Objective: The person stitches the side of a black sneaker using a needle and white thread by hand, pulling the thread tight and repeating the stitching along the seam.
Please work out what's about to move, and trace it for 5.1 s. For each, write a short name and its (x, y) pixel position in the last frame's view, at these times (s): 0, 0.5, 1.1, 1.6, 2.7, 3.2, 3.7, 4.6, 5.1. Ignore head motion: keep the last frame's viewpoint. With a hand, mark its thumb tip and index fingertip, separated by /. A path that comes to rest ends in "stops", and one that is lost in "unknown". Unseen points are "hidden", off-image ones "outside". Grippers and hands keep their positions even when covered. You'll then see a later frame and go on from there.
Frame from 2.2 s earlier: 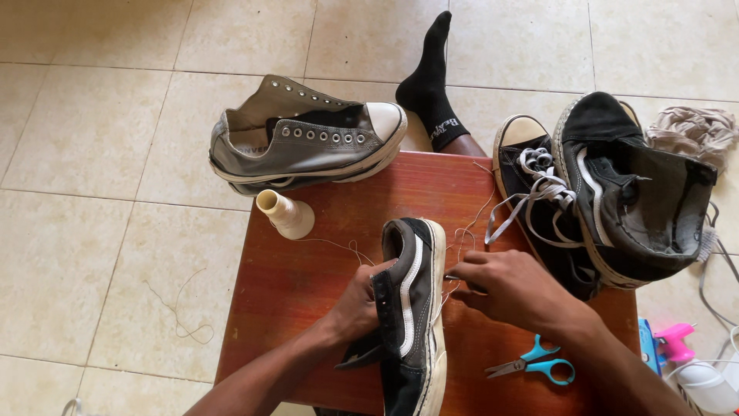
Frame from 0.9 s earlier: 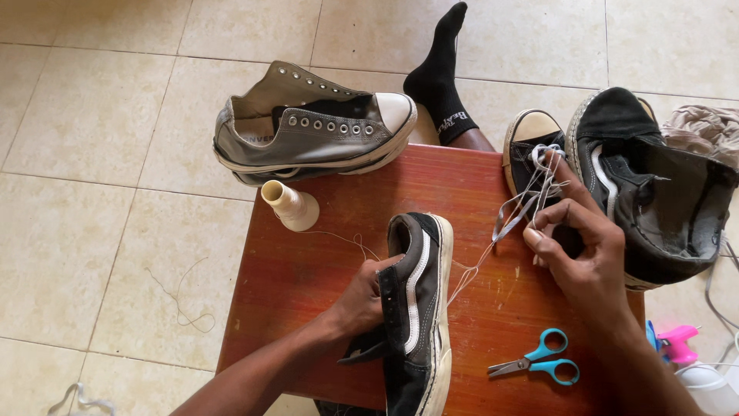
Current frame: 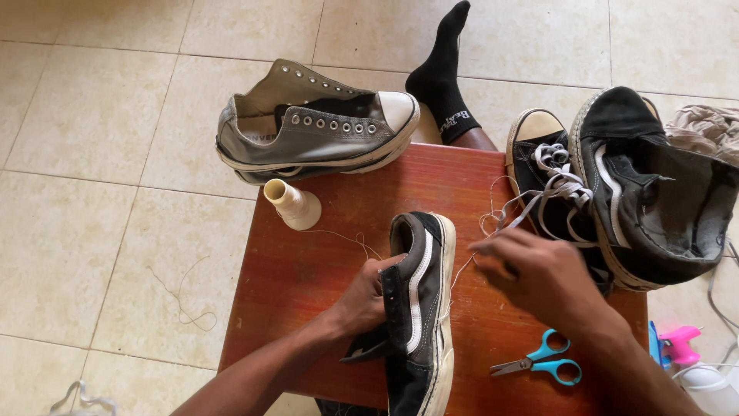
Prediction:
black sneaker with white side stripe: (420, 312) (416, 313) (435, 316) (435, 316) (430, 313) (418, 313) (415, 312) stops
black-handled stitching needle (awl): (507, 266) (526, 292) (537, 308) (525, 314) (513, 318) (528, 284) (527, 288) (514, 288) (508, 290)
white sewing thread: (468, 263) (471, 314) (474, 327) (474, 319) (461, 322) (464, 312) (462, 311) (450, 308) (446, 306)
left hand: (422, 299)/(405, 295) (413, 294)/(392, 297) (378, 258)/(400, 248) (374, 239)/(377, 220) (418, 322)/(428, 318) (419, 296)/(401, 302) (400, 289)/(377, 299) (401, 278)/(373, 296) (396, 276)/(370, 293)
right hand: (476, 265)/(473, 255) (485, 323)/(505, 320) (499, 339)/(530, 334) (483, 347)/(518, 337) (467, 348)/(494, 345) (486, 307)/(518, 309) (485, 313)/(518, 313) (472, 313)/(501, 314) (466, 314)/(493, 315)

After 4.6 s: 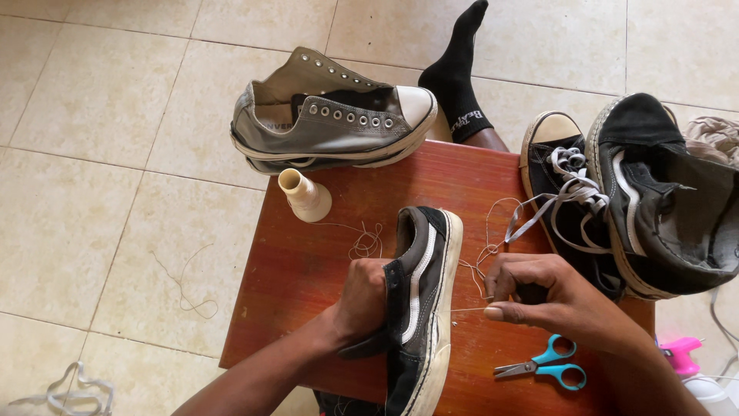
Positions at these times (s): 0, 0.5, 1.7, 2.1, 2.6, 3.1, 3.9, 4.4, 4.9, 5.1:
black sneaker with white side stripe: (420, 310) (419, 307) (420, 307) (423, 309) (440, 311) (438, 310) (443, 313) (450, 313) (442, 311) (442, 311)
black-handled stitching needle (awl): (530, 291) (523, 293) (491, 321) (494, 324) (502, 326) (485, 327) (486, 324) (498, 323) stops
white sewing thread: (469, 309) (464, 306) (486, 257) (486, 257) (486, 257) (486, 257) (486, 257) (500, 255) (420, 383) (413, 334)
left hand: (411, 275)/(382, 292) (405, 273)/(378, 289) (392, 282)/(380, 287) (405, 281)/(392, 293) (440, 320)/(430, 299) (435, 311)/(433, 308) (439, 313)/(442, 303) (409, 307)/(396, 309) (393, 398)/(391, 397) (393, 346)/(388, 343)
right hand: (486, 314)/(515, 317) (479, 314)/(506, 317) (463, 323)/(451, 310) (470, 326)/(457, 312) (478, 323)/(484, 322) (470, 325)/(482, 323) (481, 327)/(485, 322) (485, 326)/(487, 319) (477, 327)/(489, 326) (476, 329)/(482, 324)

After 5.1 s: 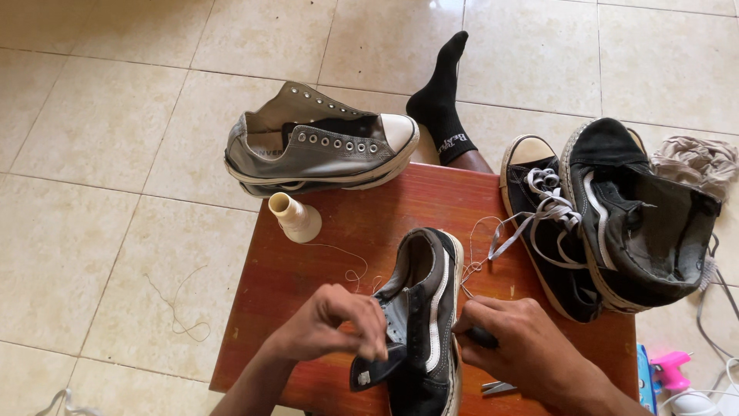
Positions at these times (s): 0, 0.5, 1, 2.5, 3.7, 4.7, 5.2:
black-handled stitching needle (awl): (478, 335) (478, 336) (477, 339) (480, 335) (476, 335) (474, 333) (511, 328)
white sewing thread: (387, 341) (468, 272) (465, 271) (469, 272) (469, 272) (468, 273) (468, 324)
left hand: (375, 358)/(371, 355) (425, 322)/(407, 330) (412, 326)/(394, 329) (389, 298)/(401, 279) (427, 325)/(418, 332) (428, 335)/(435, 324) (425, 327)/(421, 322)
right hand: (459, 343)/(465, 337) (454, 345)/(463, 337) (453, 341)/(463, 337) (467, 329)/(472, 330) (464, 328)/(471, 333) (465, 334)/(475, 330) (472, 335)/(516, 328)

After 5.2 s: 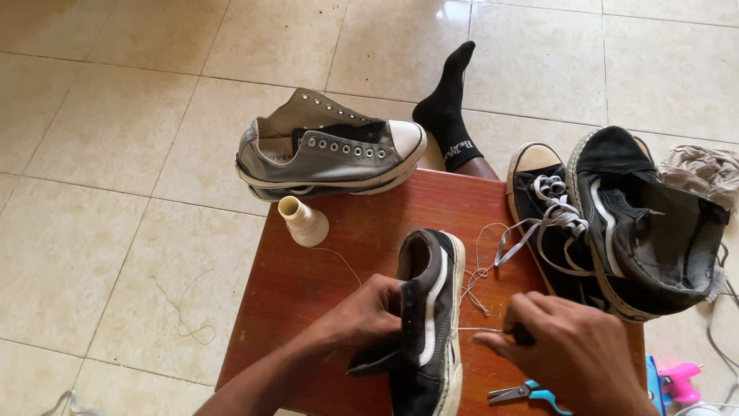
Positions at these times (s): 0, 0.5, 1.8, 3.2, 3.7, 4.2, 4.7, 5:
black sneaker with white side stripe: (428, 326) (419, 325) (418, 325) (415, 328) (414, 328) (408, 327) (406, 330) (456, 345)
black-handled stitching needle (awl): (518, 333) (535, 305) (531, 322) (479, 321) (538, 316) (589, 301) (585, 293) (583, 295)
white sewing thread: (476, 328) (472, 308) (467, 327) (450, 310) (471, 320) (487, 318) (478, 314) (480, 314)
left hand: (432, 330)/(428, 325) (412, 316)/(399, 319) (413, 307)/(397, 313) (402, 312)/(395, 314) (401, 307)/(386, 306) (388, 311)/(372, 303) (360, 302)/(370, 297) (356, 282)/(356, 246)
right hand: (479, 340)/(524, 333) (499, 311)/(538, 309) (511, 333)/(515, 343) (452, 323)/(455, 319) (498, 329)/(516, 330) (560, 314)/(564, 316) (541, 301)/(547, 304) (536, 303)/(544, 308)

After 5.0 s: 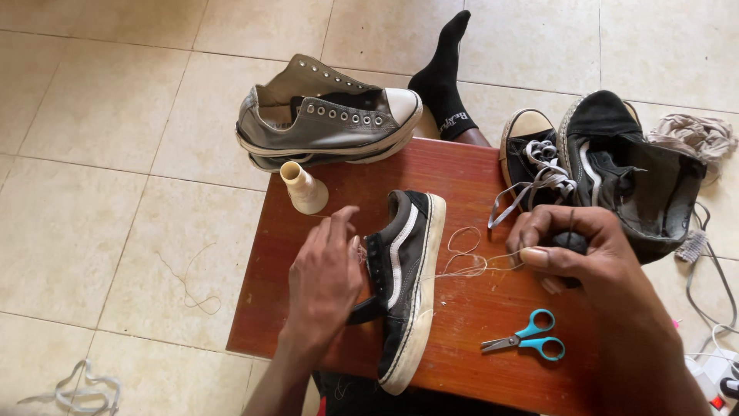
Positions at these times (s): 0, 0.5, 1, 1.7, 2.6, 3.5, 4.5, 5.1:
black-handled stitching needle (awl): (568, 243) (566, 249) (582, 264) (549, 276) (659, 294) (583, 277) (657, 283) (518, 295)
white sewing thread: (473, 266) (551, 284) (597, 276) (640, 230) (706, 213) (597, 218) (594, 218) (525, 247)
left hand: (357, 245)/(356, 212) (501, 323)/(499, 263) (532, 301)/(527, 274) (552, 210)/(548, 207) (525, 188)/(502, 197) (524, 180)/(499, 190) (494, 151)/(472, 167) (477, 184)/(478, 164)
right hand: (525, 253)/(532, 258) (507, 259)/(517, 265) (538, 270)/(550, 279) (496, 276)/(495, 270) (623, 269)/(619, 273) (540, 261)/(542, 264) (610, 245)/(614, 246) (481, 283)/(482, 280)

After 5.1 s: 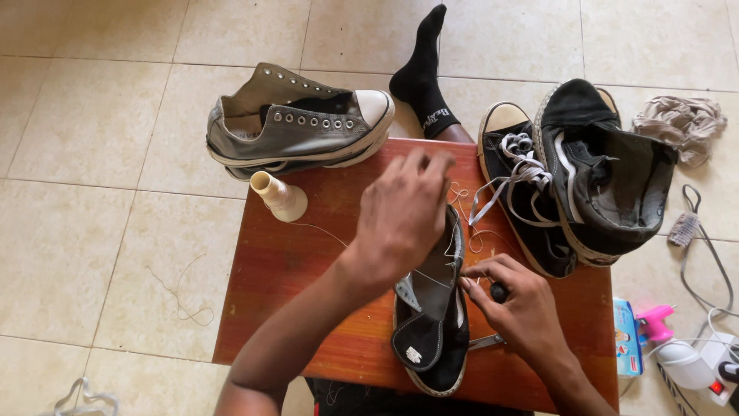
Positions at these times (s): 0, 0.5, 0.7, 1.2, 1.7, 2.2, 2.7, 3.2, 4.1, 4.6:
black sneaker with white side stripe: (433, 300) (435, 298) (435, 297) (435, 297) (434, 298) (405, 296) (395, 294) stops
black-handled stitching needle (awl): (499, 291) (514, 295) (540, 291) (540, 283) (527, 291) (530, 291) (472, 286) (462, 281) (485, 289) (479, 291)
white sewing thread: (473, 248) (466, 267) (467, 287) (472, 280) (449, 274) (449, 274) (449, 274) (404, 267) (383, 287) (366, 298)
left hand: (449, 183)/(449, 162) (437, 294)/(435, 287) (440, 292)/(436, 290) (451, 284)/(441, 279) (450, 290)/(432, 291) (399, 291)/(391, 293) (388, 283)/(381, 275) (384, 268)/(369, 273) (343, 236)/(330, 257) (378, 274)/(373, 249)
right hand: (461, 281)/(463, 278) (474, 286)/(476, 290) (507, 273)/(493, 279) (515, 262)/(518, 264) (504, 269)/(509, 249) (499, 266)/(498, 253) (445, 284)/(434, 262) (428, 279)/(420, 268) (447, 289)/(446, 295) (440, 291)/(441, 297)

